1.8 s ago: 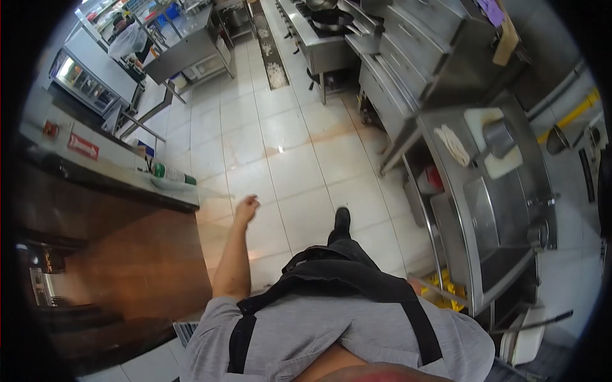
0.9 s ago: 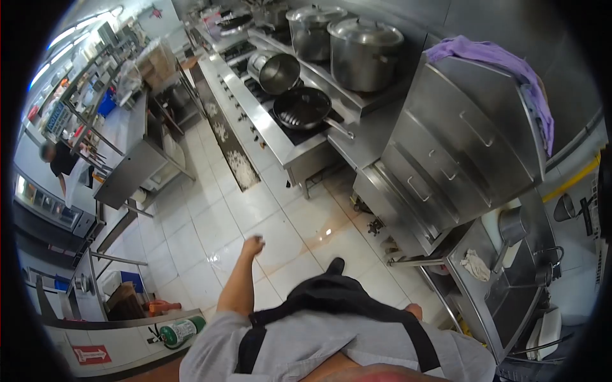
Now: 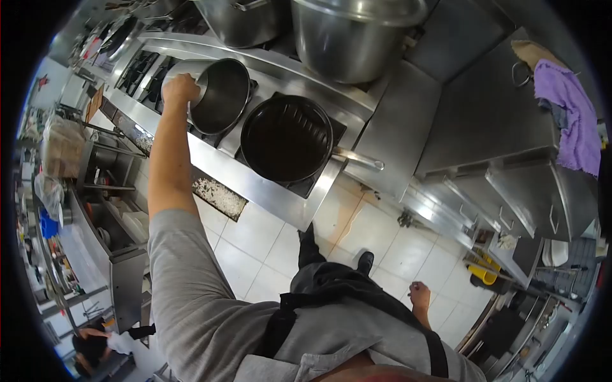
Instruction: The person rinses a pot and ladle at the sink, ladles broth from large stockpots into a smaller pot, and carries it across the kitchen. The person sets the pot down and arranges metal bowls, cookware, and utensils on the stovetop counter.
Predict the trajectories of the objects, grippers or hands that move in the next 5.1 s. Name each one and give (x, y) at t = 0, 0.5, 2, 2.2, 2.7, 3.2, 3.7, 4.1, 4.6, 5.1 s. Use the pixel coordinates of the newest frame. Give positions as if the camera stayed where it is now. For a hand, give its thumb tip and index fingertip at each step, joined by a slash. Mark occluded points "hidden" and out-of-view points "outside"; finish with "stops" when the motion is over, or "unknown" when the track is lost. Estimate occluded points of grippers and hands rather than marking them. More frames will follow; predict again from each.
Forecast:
two-handled steel pot: (210, 95) (147, 104) (513, 225) (511, 234) (511, 282) (493, 290) (473, 307) (481, 294) (507, 283) (525, 245)
long-handled metal saucepan ladle: (529, 190) (529, 190) (529, 190) (529, 190) (529, 190) (529, 190) (530, 188) (542, 221) (543, 220) (555, 235)
left hand: (192, 84)/(188, 81) (106, 137)/(95, 128) (555, 246)/(553, 240) (558, 254)/(557, 246) (552, 284)/(549, 283) (539, 302)/(536, 299) (517, 329)/(516, 326) (523, 318)/(522, 315) (547, 298)/(545, 294) (559, 254)/(557, 251)
right hand: (413, 287)/(413, 285) (407, 297)/(408, 294) (537, 264)/(536, 264) (554, 224)/(553, 224) (543, 194)/(543, 192) (545, 218)/(541, 220) (521, 222)/(527, 213) (532, 246)/(536, 239) (539, 238)/(537, 235) (551, 259)/(551, 252)

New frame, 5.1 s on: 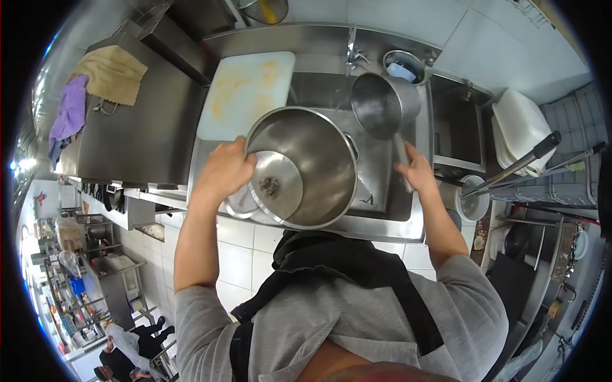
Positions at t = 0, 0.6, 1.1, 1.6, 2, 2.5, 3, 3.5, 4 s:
two-handled steel pot: (295, 170) (353, 113) (334, 137) (364, 157) (365, 163) (265, 159) (244, 152) (281, 127) (264, 134)
long-handled metal saucepan ladle: (384, 105) (463, 125) (427, 113) (433, 112) (437, 109) (335, 87) (379, 134) (416, 130) (420, 142)
left hand: (248, 154)/(241, 152) (322, 130)/(322, 129) (305, 133)/(299, 134) (320, 182)/(330, 187) (336, 187)/(343, 196) (256, 204)/(265, 203) (232, 197)/(246, 199) (266, 184)/(272, 188) (256, 184)/(260, 189)
right hand: (399, 164)/(401, 147) (440, 191)/(459, 173) (420, 182)/(434, 161) (437, 180)/(449, 157) (434, 186)/(446, 161) (342, 125)/(337, 120) (401, 197)/(403, 168) (430, 199)/(436, 170) (432, 209)/(440, 182)

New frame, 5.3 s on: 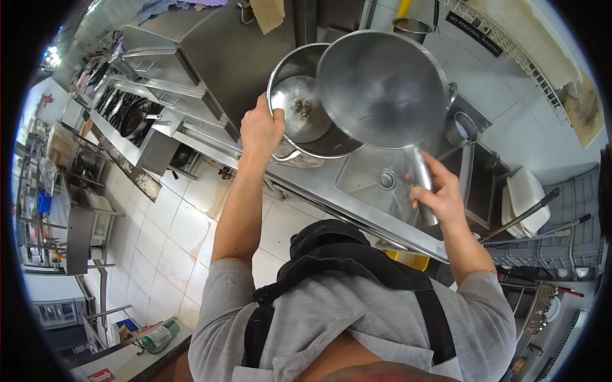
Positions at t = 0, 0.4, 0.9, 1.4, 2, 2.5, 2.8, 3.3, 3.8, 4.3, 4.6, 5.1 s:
two-handled steel pot: (311, 101) (323, 104) (255, 148) (236, 254) (217, 273) (153, 239) (133, 230) (142, 230) (164, 210) (188, 206) (186, 223) (182, 250)
long-handled metal saucepan ladle: (382, 90) (310, 113) (269, 149) (253, 236) (213, 274) (147, 243) (130, 230) (143, 230) (165, 208) (170, 221) (173, 230) (179, 247)
left hand: (276, 108)/(271, 94) (271, 105)/(265, 94) (217, 180)/(204, 165) (227, 291)/(214, 281) (211, 308)/(207, 308) (137, 265)/(133, 261) (117, 251)/(115, 247) (127, 246)/(127, 244) (154, 219)/(154, 217) (186, 184)/(185, 187) (175, 200)/(176, 203) (178, 274)/(178, 272)
right hand: (415, 190)/(416, 153) (363, 152)/(355, 131) (445, 116)/(445, 117) (437, 112)/(436, 115) (347, 187)/(343, 177) (173, 207)/(173, 202) (127, 193)/(129, 190) (184, 208)/(189, 204) (361, 210)/(366, 211) (438, 110)/(443, 114) (447, 105)/(444, 108) (381, 127)/(383, 122)

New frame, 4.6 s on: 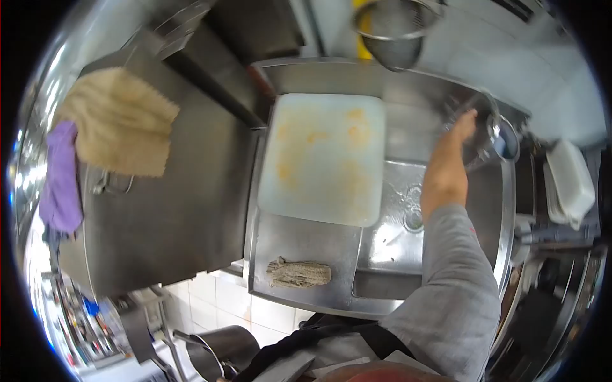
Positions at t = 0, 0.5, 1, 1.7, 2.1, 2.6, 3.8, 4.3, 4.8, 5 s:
two-handled steel pot: (222, 353) (228, 361) (204, 364) (191, 378) (172, 373) (136, 328) (103, 215) stops
long-handled metal saucepan ladle: (215, 345) (227, 360) (196, 378) (174, 371) (143, 309) (131, 300) (117, 263) (118, 255) (106, 255) (75, 201)
large domed stockpot lid: (92, 169) (92, 169) (92, 169) (92, 169) (92, 169) (92, 169) (92, 169) (92, 169) (84, 154) (75, 151)
left hand: (202, 344)/(205, 340) (235, 381)/(235, 378) (205, 377)/(202, 373) outside outside (138, 343)/(138, 342) (94, 225)/(96, 222) (74, 185)/(74, 178) (74, 149)/(76, 143) (63, 144)/(65, 138)
right hand: (472, 109)/(466, 112) (391, 209)/(393, 197) (203, 372)/(195, 367) (167, 354)/(166, 356) (155, 311)/(155, 308) (142, 317)/(141, 311) (121, 287)/(123, 285) (121, 281)/(121, 278) (107, 276)/(107, 275) (80, 231)/(73, 222)

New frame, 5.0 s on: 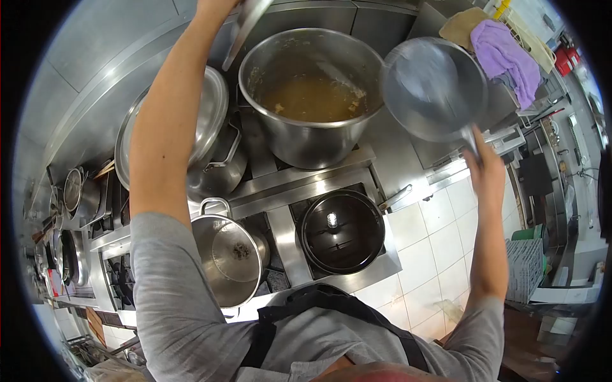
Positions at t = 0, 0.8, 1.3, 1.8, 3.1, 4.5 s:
long-handled metal saucepan ladle: (434, 90) (303, 86) (337, 54) hidden (141, 235) (249, 272)
large domed stockpot lid: (249, 24) (207, 48) (217, 30) hidden (120, 329) (323, 69)
left hand: outside (201, 5)/(200, 2) outside unknown
right hand: (467, 154)/(474, 124) (344, 77)/(344, 77) (391, 80)/(395, 67) unknown

